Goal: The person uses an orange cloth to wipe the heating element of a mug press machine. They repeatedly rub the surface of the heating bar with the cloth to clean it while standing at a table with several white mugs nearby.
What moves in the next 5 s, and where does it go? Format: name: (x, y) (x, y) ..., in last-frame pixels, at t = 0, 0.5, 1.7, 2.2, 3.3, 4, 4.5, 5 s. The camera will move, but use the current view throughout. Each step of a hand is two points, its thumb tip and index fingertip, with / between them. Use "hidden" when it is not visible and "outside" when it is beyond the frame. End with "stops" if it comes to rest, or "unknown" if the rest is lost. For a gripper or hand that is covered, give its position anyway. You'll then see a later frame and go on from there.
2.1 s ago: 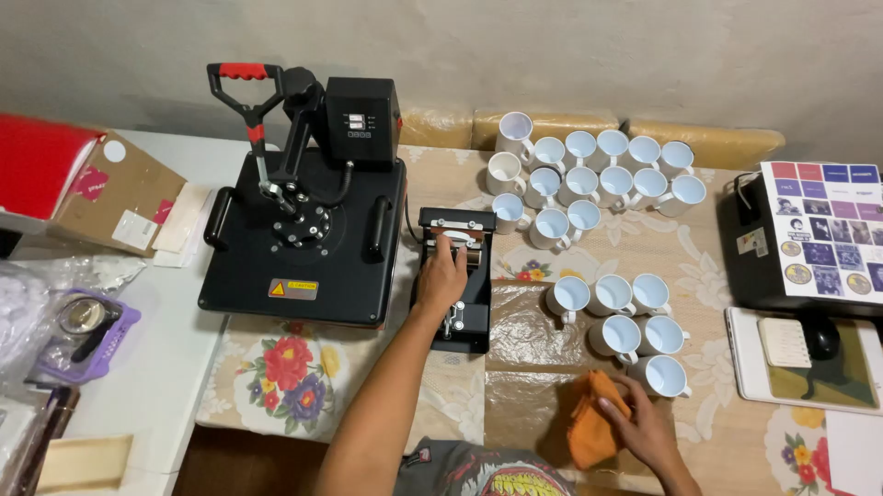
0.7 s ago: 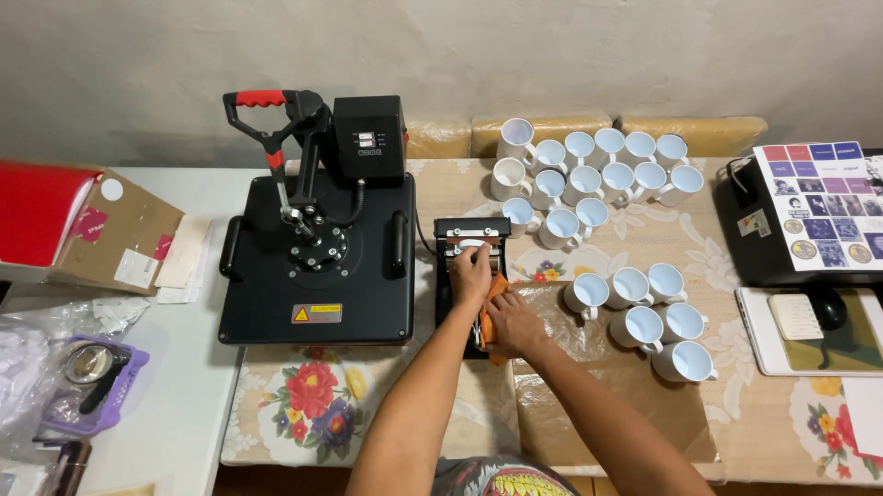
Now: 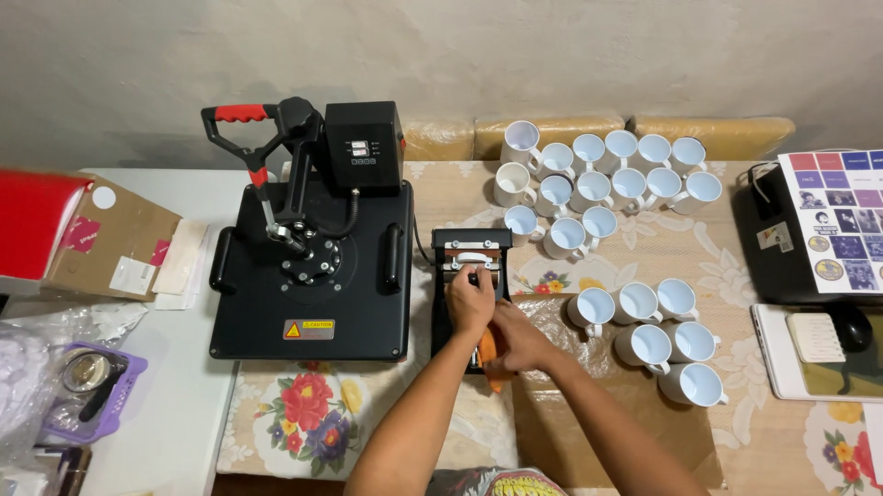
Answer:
right hand: (489, 368)/(483, 320) (501, 272)/(507, 268) (520, 257)/(523, 253) (499, 268)/(505, 267) (499, 268)/(508, 267) (498, 264)/(506, 261) (538, 285)/(542, 286) (501, 285)/(506, 270)

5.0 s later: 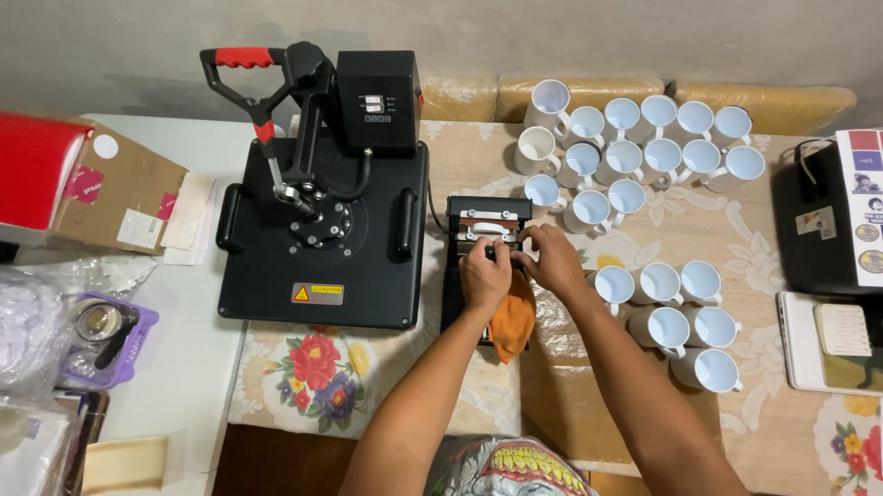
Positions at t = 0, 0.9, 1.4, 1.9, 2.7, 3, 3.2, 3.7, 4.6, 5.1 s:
orange cloth: (512, 318) (512, 318) (512, 318) (512, 318) (499, 331) (493, 328) stops
right hand: (515, 256)/(521, 241) (511, 250)/(518, 240) (512, 253)/(516, 240) (529, 279)/(539, 276) (495, 372)/(497, 305) (496, 333)/(500, 309) (496, 326)/(499, 310) (497, 324)/(498, 308) (497, 328)/(496, 307) (500, 331)/(496, 308)

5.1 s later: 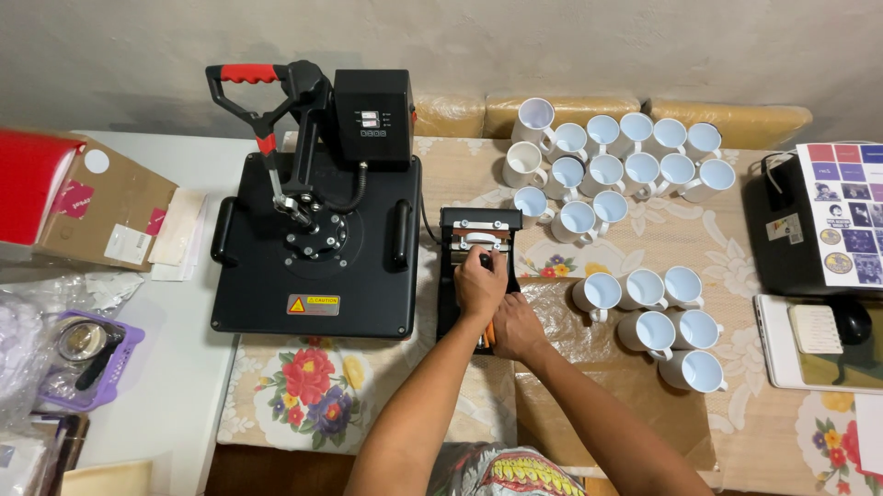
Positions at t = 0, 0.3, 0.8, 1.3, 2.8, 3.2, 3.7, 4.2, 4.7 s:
orange cloth: (488, 333) (490, 335) (492, 337) (500, 341) hidden hidden (509, 383) (505, 369) (498, 353)
black mug press lever: (484, 260) (485, 261) (483, 262) (482, 263) (478, 311) (477, 308) (477, 273) (475, 253) (476, 251)
left hand: (494, 250)/(491, 263) (494, 251)/(491, 263) (492, 247)/(491, 258) (488, 247)/(491, 259) (487, 299)/(489, 310) (486, 294)/(489, 303) (488, 259)/(485, 274) (480, 239)/(479, 253) (480, 237)/(480, 250)
right hand: (497, 340)/(493, 317) (489, 350)/(488, 311) (487, 348)/(489, 307) (500, 342)/(497, 305) (484, 360)/(485, 339) (480, 359)/(485, 338) (479, 344)/(483, 323) (478, 332)/(480, 299) (475, 331)/(479, 295)

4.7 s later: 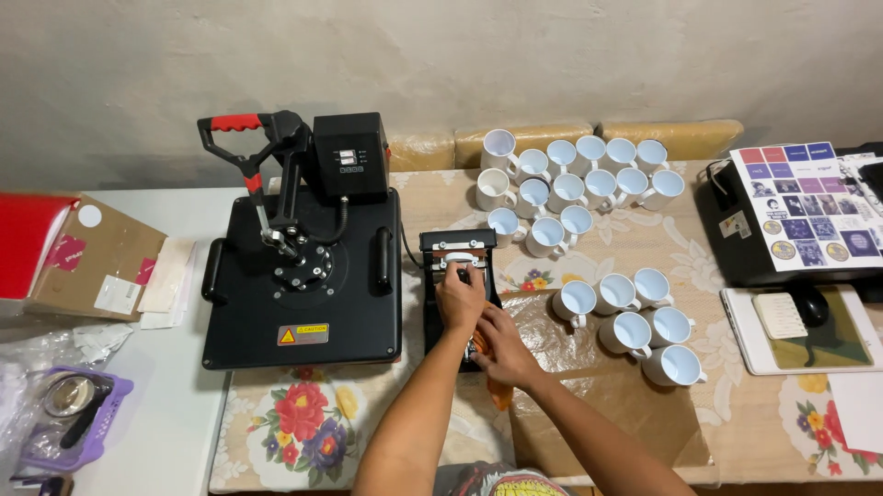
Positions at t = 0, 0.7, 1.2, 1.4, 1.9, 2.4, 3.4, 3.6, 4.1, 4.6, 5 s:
orange cloth: (494, 375) (492, 346) (491, 341) (491, 352) (502, 388) stops
right hand: (470, 355)/(471, 320) (488, 352)/(498, 339) (484, 367)/(487, 315) (478, 377)/(471, 315) (479, 352)/(476, 336) stops

